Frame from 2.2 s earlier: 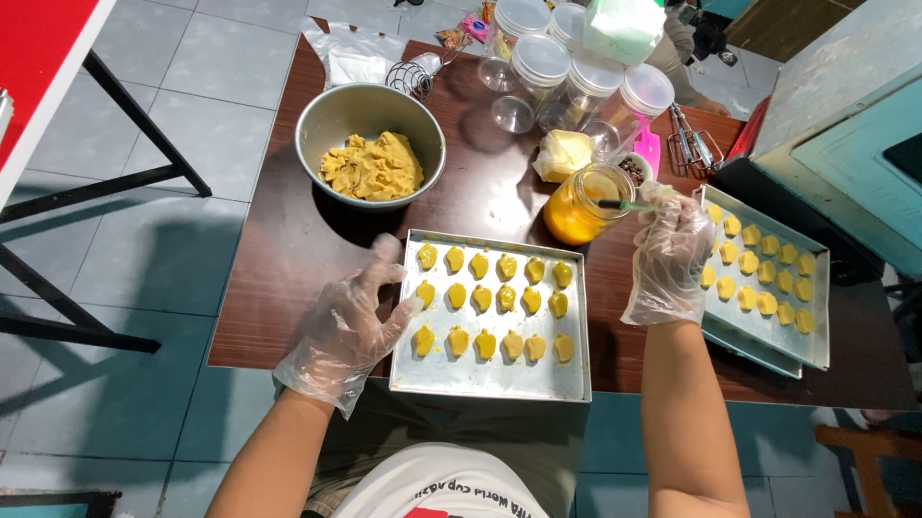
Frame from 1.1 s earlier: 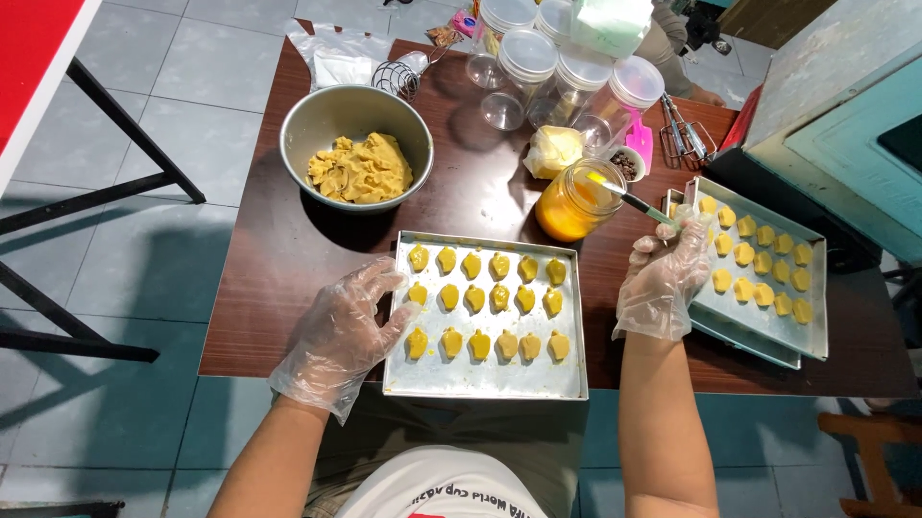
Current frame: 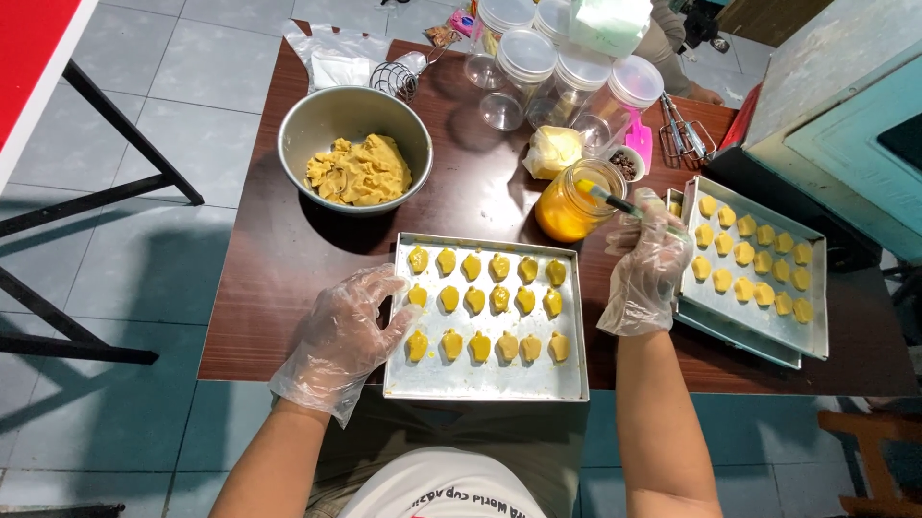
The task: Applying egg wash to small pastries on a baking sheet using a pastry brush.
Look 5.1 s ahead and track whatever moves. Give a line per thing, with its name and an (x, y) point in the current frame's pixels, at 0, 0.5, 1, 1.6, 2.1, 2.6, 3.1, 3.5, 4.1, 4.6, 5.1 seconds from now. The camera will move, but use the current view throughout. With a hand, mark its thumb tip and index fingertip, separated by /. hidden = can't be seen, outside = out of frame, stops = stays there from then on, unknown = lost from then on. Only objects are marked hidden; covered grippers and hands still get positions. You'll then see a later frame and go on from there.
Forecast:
pastry brush with green handle: (628, 210) (644, 233) (589, 362) (563, 363) (582, 369) (579, 372) (566, 375) (591, 386) (599, 383) (584, 386) (567, 362)
left hand: (413, 308)/(404, 286) (413, 310)/(405, 287) (396, 304)/(404, 283) (389, 300)/(399, 279) stops
right hand: (645, 198)/(632, 211) (690, 245)/(678, 244) (615, 357)/(607, 363) (587, 361)/(576, 360) (605, 368)/(596, 366) (603, 375)/(596, 368) (589, 380)/(584, 377) (614, 385)/(604, 385) (620, 384)/(613, 383) (609, 390)/(605, 388) (590, 366)/(585, 361)

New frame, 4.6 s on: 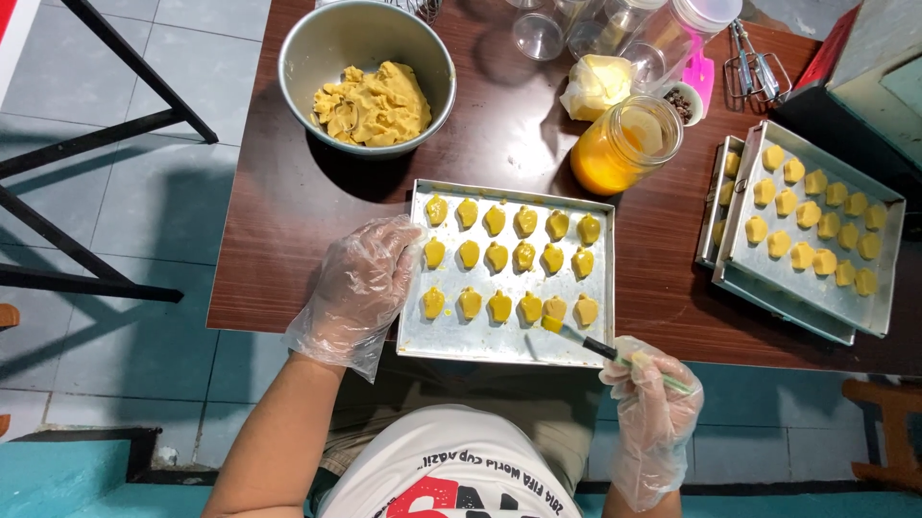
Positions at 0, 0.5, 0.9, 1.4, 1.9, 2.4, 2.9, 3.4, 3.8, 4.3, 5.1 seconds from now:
pastry brush with green handle: (612, 354) (595, 328) (606, 334) (632, 337) (600, 328) (707, 154) (680, 127) (667, 140) (674, 142) (693, 148) (649, 331)
right hand: (640, 360)/(635, 357) (621, 334)/(616, 328) (633, 338)/(621, 335) (659, 343)/(653, 337) (629, 340)/(624, 330) (735, 128)/(714, 133) (704, 111)/(701, 107) (704, 119)/(692, 130) (718, 125)/(700, 132) (710, 160)/(708, 143) (684, 333)/(679, 338)

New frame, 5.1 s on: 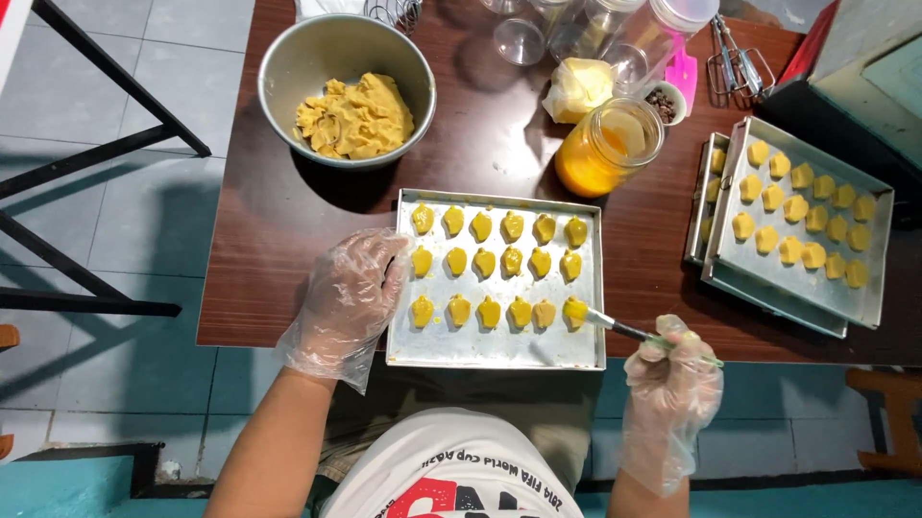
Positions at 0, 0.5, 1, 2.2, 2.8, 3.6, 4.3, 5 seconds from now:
pastry brush with green handle: (641, 335) (610, 326) (641, 339) (604, 344) (629, 331) (622, 335) (621, 330) (623, 347)
right hand: (675, 336)/(671, 341) (649, 324)/(630, 329) (674, 336)/(653, 343) (638, 342)/(628, 337) (661, 331)/(643, 332) (653, 333)/(638, 334) (650, 328)/(638, 332) (654, 349)/(638, 345)

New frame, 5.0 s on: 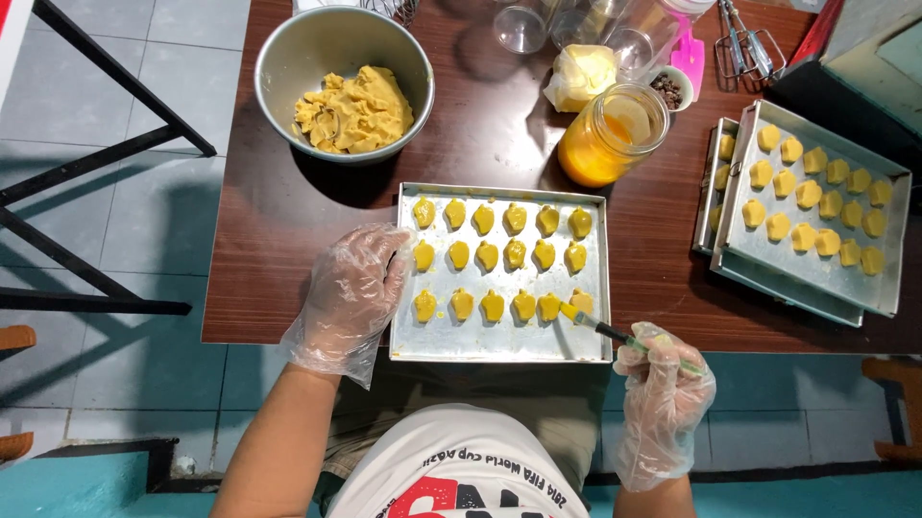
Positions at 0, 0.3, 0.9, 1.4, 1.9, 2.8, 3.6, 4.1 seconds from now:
pastry brush with green handle: (628, 340) (648, 342) (651, 334) (629, 337) (610, 338) (638, 130) (665, 134) (724, 160)
right hand: (660, 342)/(643, 338) (685, 342)/(667, 343) (689, 336)/(672, 336) (663, 334)/(650, 335) (644, 337)/(632, 334) (640, 104)/(645, 111) (696, 132)/(671, 141) (809, 175)/(771, 170)

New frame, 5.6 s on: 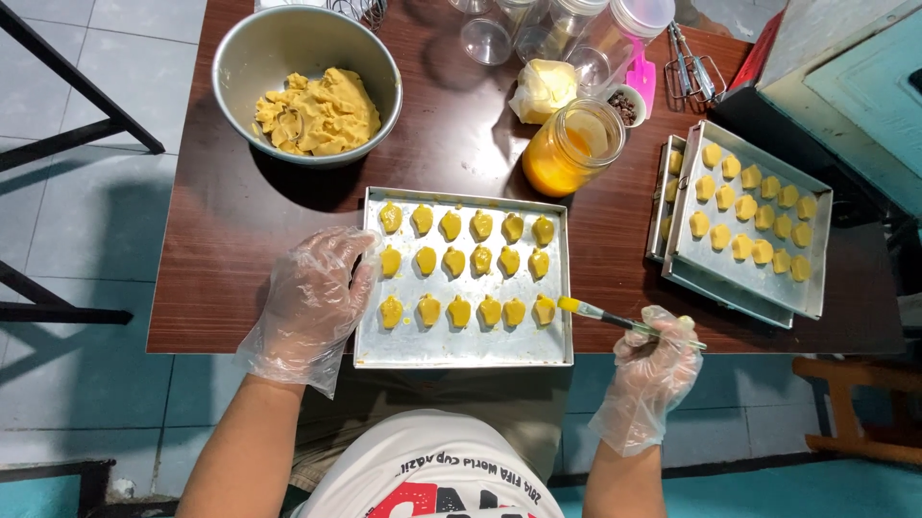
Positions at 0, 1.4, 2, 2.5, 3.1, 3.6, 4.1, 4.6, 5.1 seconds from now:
pastry brush with green handle: (628, 324) (629, 337) (639, 336) (626, 347) (583, 346) (611, 334) (622, 328) (635, 334) (646, 346)
right hand: (667, 320)/(655, 326) (657, 333)/(653, 340) (683, 333)/(663, 338) (663, 343)/(640, 349) (609, 362)/(603, 356) (643, 336)/(623, 334) (654, 332)/(633, 329) (670, 339)/(648, 343) (686, 348)/(668, 362)

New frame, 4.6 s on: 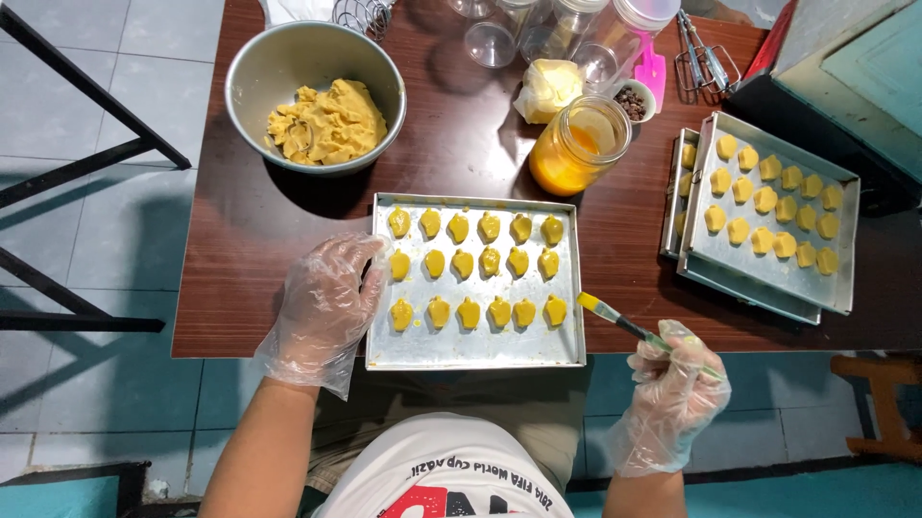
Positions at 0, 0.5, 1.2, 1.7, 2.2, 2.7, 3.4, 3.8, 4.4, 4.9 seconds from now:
pastry brush with green handle: (645, 335) (658, 347) (612, 145) (616, 150) (622, 146) (629, 161) (476, 202) (449, 205) (473, 210) (465, 206)
right hand: (682, 340)/(660, 345) (699, 349)/(681, 364) (624, 117)/(622, 117) (644, 136)/(627, 153) (632, 153)/(630, 144) (648, 159)/(648, 148) (514, 186)/(512, 195) (469, 185)/(472, 192) (499, 188)/(501, 192) (484, 191)/(488, 193)

